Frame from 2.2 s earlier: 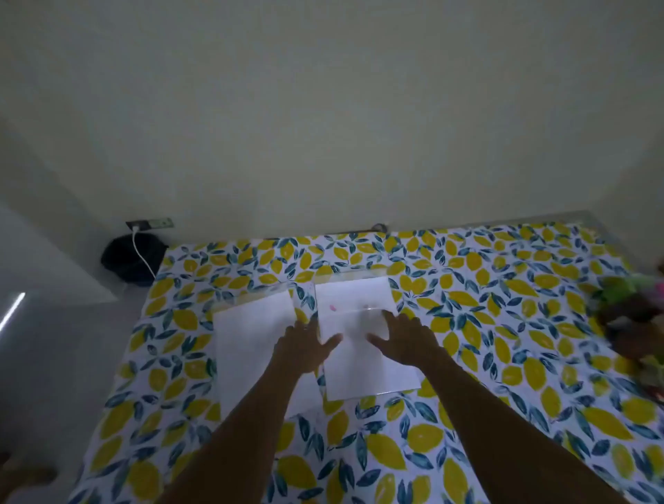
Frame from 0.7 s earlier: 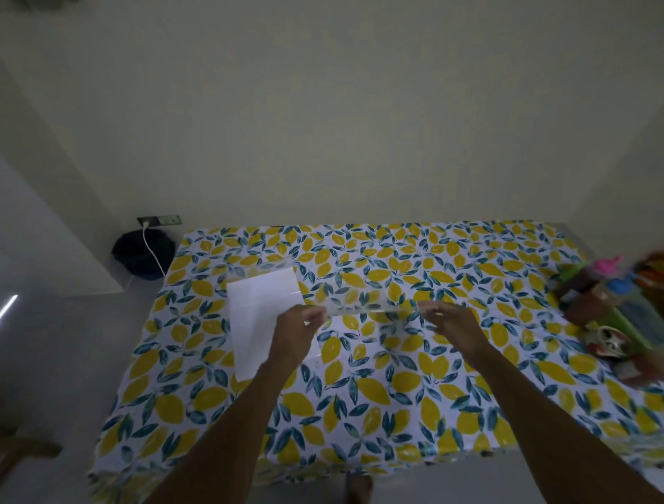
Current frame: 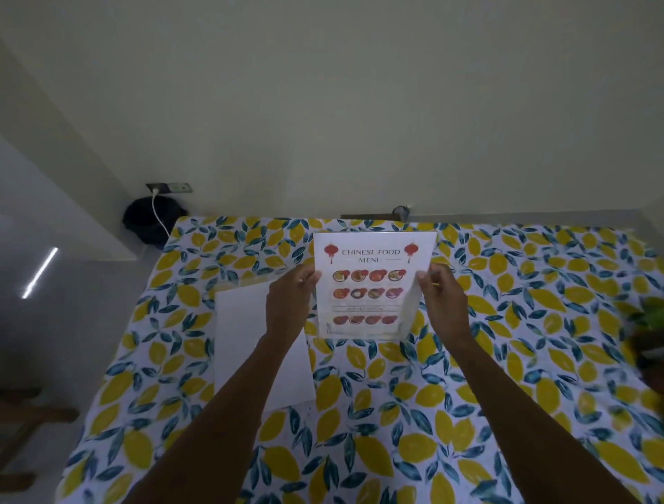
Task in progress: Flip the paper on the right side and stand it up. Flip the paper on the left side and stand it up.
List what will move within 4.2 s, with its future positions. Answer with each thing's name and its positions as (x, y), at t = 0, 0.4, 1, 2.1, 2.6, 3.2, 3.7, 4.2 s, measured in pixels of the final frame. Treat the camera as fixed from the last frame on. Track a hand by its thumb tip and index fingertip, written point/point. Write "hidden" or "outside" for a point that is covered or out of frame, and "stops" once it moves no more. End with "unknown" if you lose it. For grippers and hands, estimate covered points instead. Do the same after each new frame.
Thai food menu in a clear stand: (259, 346) (259, 346) (259, 346) (249, 366) (222, 409) (231, 309) (242, 292) (243, 290)
left hand: (316, 271)/(317, 277) (317, 277)/(317, 281) (218, 361)/(213, 340) (174, 395)/(191, 388) (131, 454)/(142, 434) (157, 297)/(156, 311) (178, 272)/(176, 273) (180, 274)/(172, 287)
right hand: (420, 274)/(424, 279) (419, 280)/(421, 282) (304, 363)/(323, 339) (300, 400)/(295, 379) (280, 455)/(273, 437) (276, 297)/(281, 310) (286, 276)/(289, 288) (289, 279)/(290, 289)

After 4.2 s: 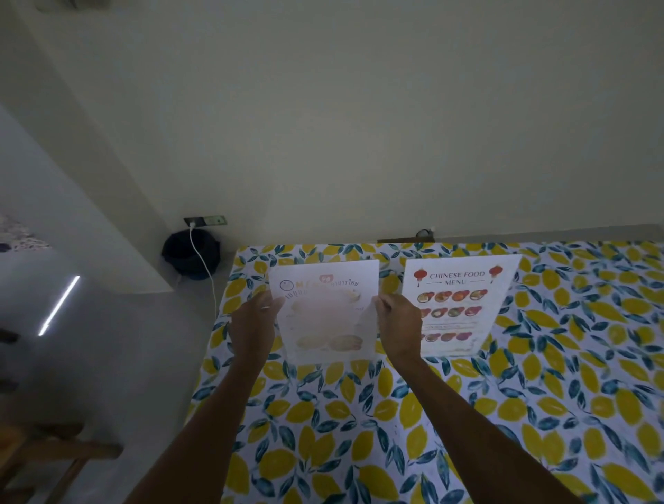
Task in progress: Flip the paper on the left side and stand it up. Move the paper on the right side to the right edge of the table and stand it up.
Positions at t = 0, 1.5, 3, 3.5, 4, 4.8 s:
Chinese food menu in a clear stand: (453, 306) (453, 306) outside outside outside outside
left hand: (282, 297)/(273, 310) (423, 340)/(396, 305) (662, 269)/(628, 252) outside outside/(649, 215) (662, 224)/(640, 221)
right hand: (379, 299)/(379, 309) (500, 350)/(518, 313) outside outside outside outside

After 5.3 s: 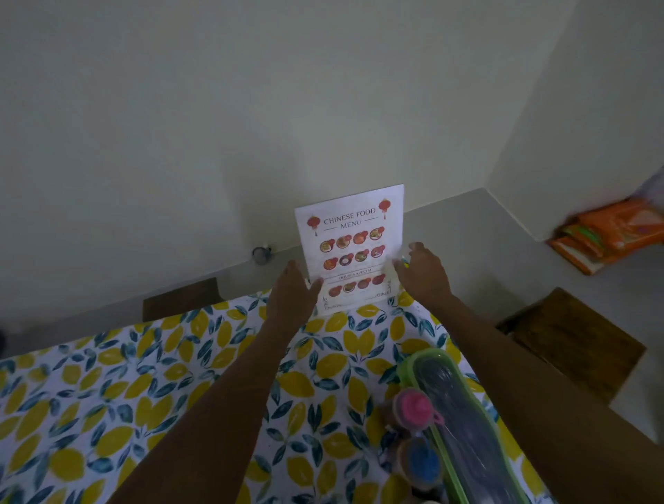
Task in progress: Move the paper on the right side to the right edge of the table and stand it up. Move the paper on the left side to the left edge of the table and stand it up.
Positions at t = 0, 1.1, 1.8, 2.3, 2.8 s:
Chinese food menu in a clear stand: (353, 251) outside hidden hidden hidden
left hand: (325, 277)/(303, 270) outside outside outside outside
right hand: (393, 261)/(411, 251) outside outside outside outside

